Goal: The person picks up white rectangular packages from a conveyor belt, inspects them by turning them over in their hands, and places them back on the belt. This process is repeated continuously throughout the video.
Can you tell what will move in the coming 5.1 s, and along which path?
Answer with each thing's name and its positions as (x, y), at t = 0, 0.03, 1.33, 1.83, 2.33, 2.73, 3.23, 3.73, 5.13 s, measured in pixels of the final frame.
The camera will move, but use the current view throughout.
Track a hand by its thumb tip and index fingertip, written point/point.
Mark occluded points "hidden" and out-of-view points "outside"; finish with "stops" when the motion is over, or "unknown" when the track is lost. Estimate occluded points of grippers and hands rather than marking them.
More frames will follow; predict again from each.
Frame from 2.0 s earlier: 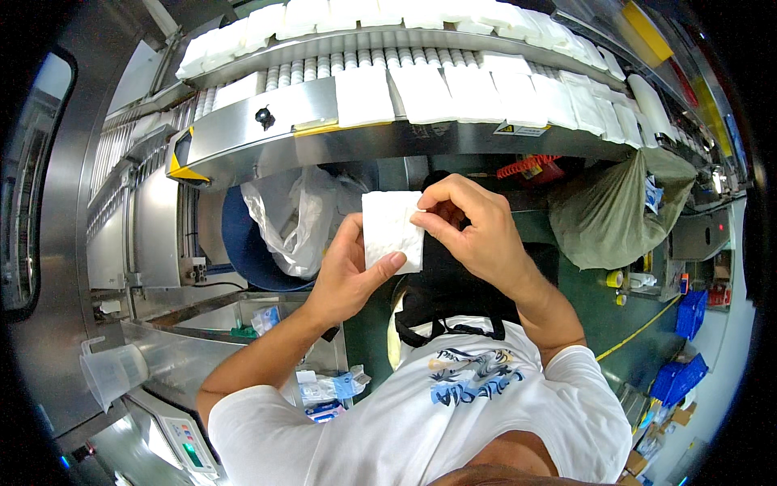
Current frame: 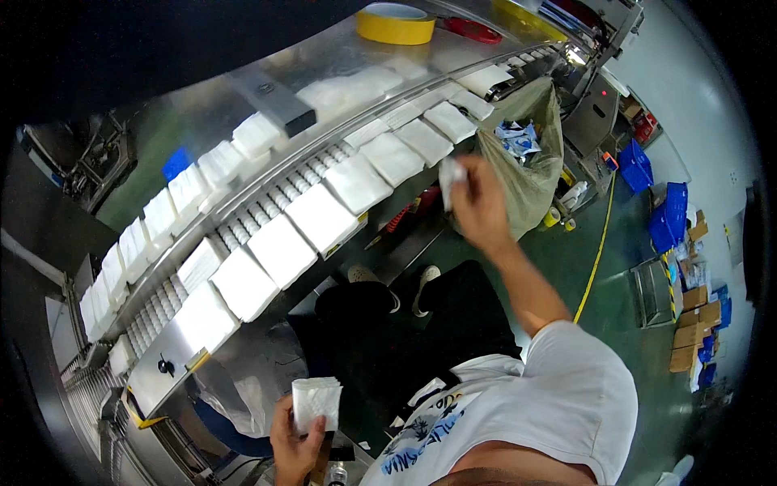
white stack of folded wipes: (316, 405) (313, 403) (368, 262) (375, 182) (379, 140) (381, 120) (442, 219) (433, 264) (425, 285)
single white folded wipe: (450, 181) (446, 199) (255, 285) (302, 391) (305, 412) (299, 409) (366, 380) (403, 285) (395, 302)
left hand: (321, 418)/(302, 399) (317, 416)/(297, 396) (275, 278)/(248, 249) (294, 363)/(303, 361) (299, 386)/(303, 385) (286, 388)/(286, 384) (354, 348)/(354, 341) (437, 280)/(419, 255) (430, 292)/(403, 272)
right hand: (450, 183)/(449, 167) (448, 201)/(446, 184) (375, 263)/(358, 241) (381, 111)/(384, 110) (377, 118)/(377, 112) (387, 104)/(389, 96) (450, 222)/(439, 186) (441, 267)/(424, 224) (427, 282)/(404, 243)

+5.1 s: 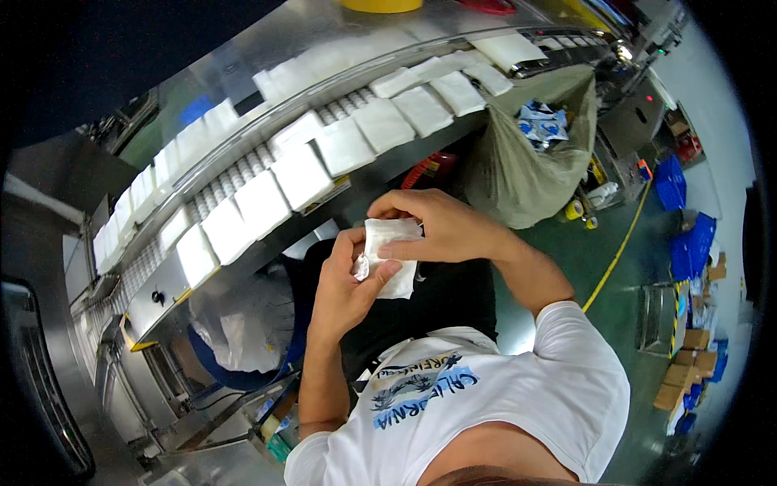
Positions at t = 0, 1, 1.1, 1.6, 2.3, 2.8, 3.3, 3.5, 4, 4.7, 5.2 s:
white stack of folded wipes: (392, 256) (336, 117) (339, 109) hidden hidden hidden hidden hidden hidden hidden hidden
single white folded wipe: (361, 267) (285, 300) (291, 308) (313, 319) (355, 277) (404, 247) (407, 250) (400, 257) (380, 275) (212, 476) hidden
left hand: (396, 265)/(376, 239) (309, 284)/(291, 263) (313, 291)/(298, 273) (322, 309)/(301, 285) (348, 277)/(339, 259) (384, 261)/(372, 235) (388, 264)/(374, 239) (380, 268)/(368, 246) (362, 279)/(350, 261) outside outside
right hand: (391, 255)/(378, 211) (334, 95)/(339, 90) (334, 82)/(340, 80) (349, 130)/(354, 121) (380, 277)/(380, 271) (429, 226)/(425, 227) (424, 247)/(426, 212) (420, 261)/(422, 213) (403, 274)/(389, 230) (355, 306)/(336, 298) (353, 299)/(344, 287)

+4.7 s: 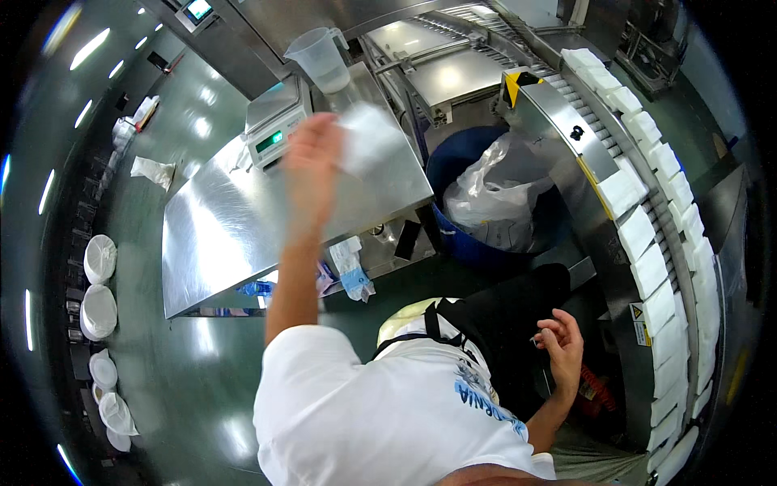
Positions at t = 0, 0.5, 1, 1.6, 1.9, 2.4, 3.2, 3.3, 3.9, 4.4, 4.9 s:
left hand: (325, 141)/(322, 129) (255, 133)/(243, 127) (505, 254)/(523, 260) (488, 294)/(503, 300) (493, 294)/(508, 299) (493, 289)/(506, 295) (476, 297)/(487, 303) (477, 299)/(487, 305) (476, 293)/(488, 301) (473, 295)/(485, 299) (476, 286)/(491, 291)
right hand: (544, 330)/(550, 311) (556, 331)/(560, 320) (548, 360)/(550, 354) (538, 367)/(542, 363) (531, 369)/(533, 366) (522, 375)/(524, 371) (512, 373)/(512, 373) (513, 374)/(513, 374) (685, 321)/(686, 328) (671, 300)/(676, 312) (701, 340)/(707, 346)

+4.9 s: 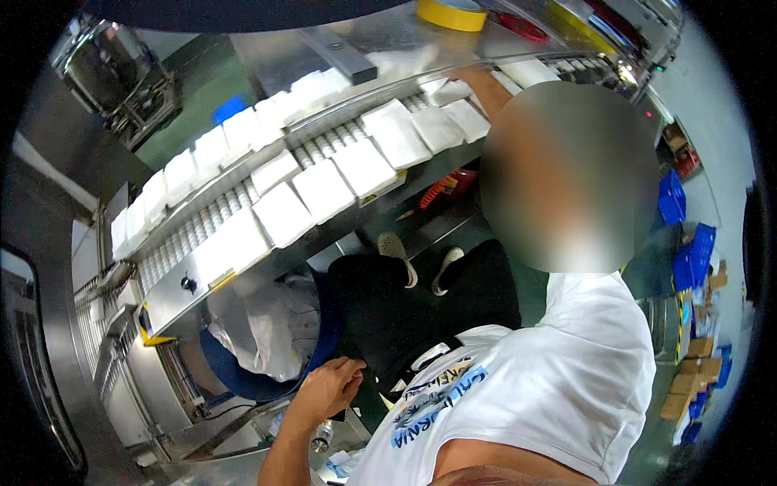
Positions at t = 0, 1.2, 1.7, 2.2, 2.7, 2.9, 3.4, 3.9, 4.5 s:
white stack of folded wipes: (449, 92) (309, 330) (309, 336) (309, 332) (327, 339) (335, 344) (354, 346) (348, 342) (324, 277)
left hand: (361, 381)/(365, 364) (324, 338)/(311, 316) (331, 346)/(314, 318) (329, 346)/(312, 318) (332, 348)/(334, 317) (340, 355)/(345, 326) (344, 362)/(348, 354) (341, 358)/(341, 351) (334, 359)/(332, 333)
right hand: (423, 77)/(430, 66) (324, 322)/(327, 302) (320, 325)/(323, 313) (317, 317)/(322, 309) (320, 317)/(309, 294) (327, 340)/(315, 316) (358, 349)/(340, 327) (354, 344)/(342, 325) (336, 263)/(328, 249)

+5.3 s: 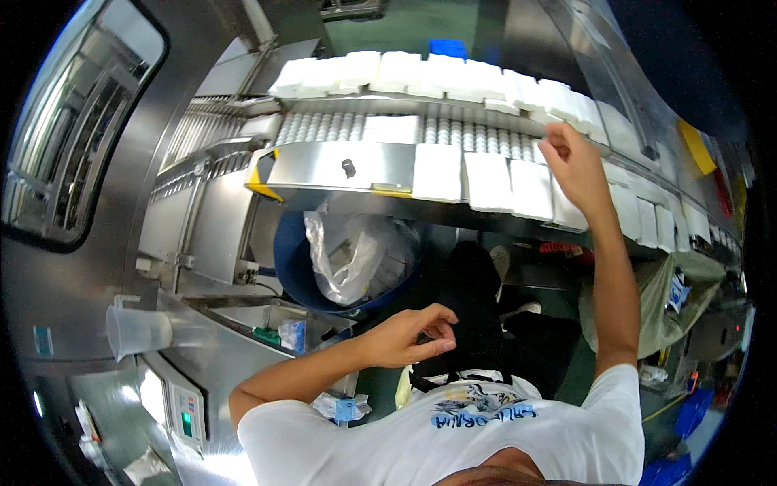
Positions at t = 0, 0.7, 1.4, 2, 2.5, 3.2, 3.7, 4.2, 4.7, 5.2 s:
white stack of folded wipes: hidden hidden (522, 136) (467, 276) (439, 295) (435, 289) (434, 299) (442, 317) (536, 131) hidden
left hand: (449, 346)/(453, 324) (447, 356)/(448, 337) (435, 351)/(439, 332) (417, 324)/(439, 271) (439, 310)/(444, 277) (426, 303)/(426, 270) (427, 310)/(428, 280) (434, 331)/(438, 280) (439, 325)/(437, 274) (431, 328)/(437, 302)
right hand: (543, 145)/(548, 133) (510, 198)/(506, 184) (531, 134)/(536, 137) (478, 260)/(476, 241) (468, 291)/(483, 279) (452, 291)/(471, 287) (456, 294)/(473, 276) (448, 331)/(445, 302) (548, 127)/(552, 137) (542, 237)/(544, 225)

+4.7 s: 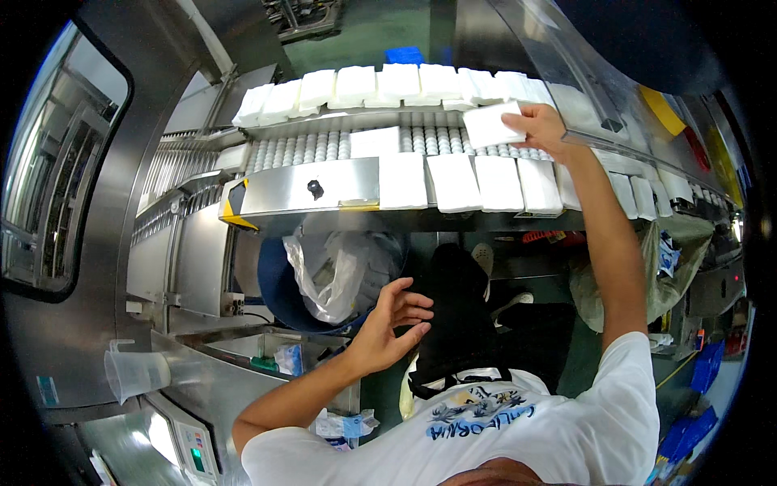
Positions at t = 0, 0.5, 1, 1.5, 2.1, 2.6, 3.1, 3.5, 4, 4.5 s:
left hand: (426, 330)/(416, 280) (419, 334)/(421, 308) (404, 369)/(407, 345) (407, 376)/(385, 376) (414, 387)/(392, 384) (403, 384)/(387, 378) (390, 382)/(377, 375) (375, 384)/(380, 374) (384, 383)/(375, 369) (397, 383)/(387, 373)
right hand: (505, 119)/(512, 129) (514, 227)/(514, 216) (445, 329)/(448, 320) (438, 351)/(437, 343) (438, 327)/(441, 325) stops

